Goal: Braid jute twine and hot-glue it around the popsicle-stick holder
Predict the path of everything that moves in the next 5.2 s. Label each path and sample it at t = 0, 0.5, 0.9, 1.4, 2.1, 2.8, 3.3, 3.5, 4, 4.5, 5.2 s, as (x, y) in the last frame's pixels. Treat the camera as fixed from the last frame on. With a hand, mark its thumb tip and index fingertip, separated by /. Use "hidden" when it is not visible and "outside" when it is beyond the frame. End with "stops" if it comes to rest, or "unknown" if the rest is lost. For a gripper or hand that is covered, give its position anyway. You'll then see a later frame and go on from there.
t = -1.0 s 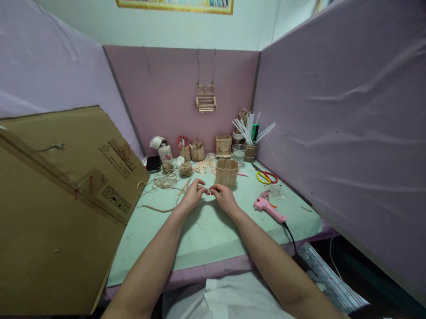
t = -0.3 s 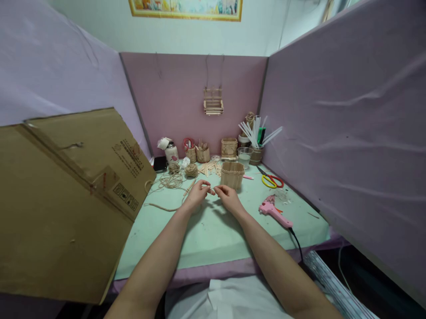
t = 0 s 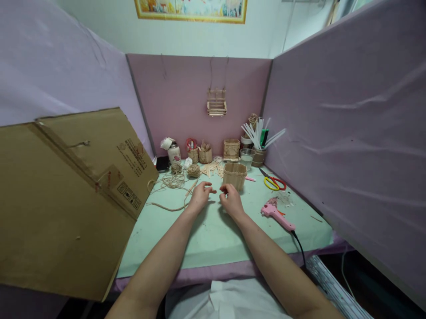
thin jute twine strand: (218, 192) (220, 187) (215, 182) (215, 183) (210, 187) (214, 187) (214, 186) (215, 187) (212, 187) (213, 190) (215, 187)
left hand: (212, 187)/(212, 185) (215, 187)/(215, 184) (207, 181)/(209, 183) (212, 182)/(213, 190) (208, 187)/(209, 185) (213, 186)/(213, 187) (216, 188)/(216, 188) (217, 189)/(215, 189) (213, 184)/(211, 186) (216, 191)/(214, 194) (215, 188)/(214, 189)
right hand: (222, 193)/(219, 191) (225, 185)/(224, 188) (226, 185)/(225, 189) (217, 179)/(217, 183) (212, 188)/(212, 189) (214, 186)/(215, 188) stops

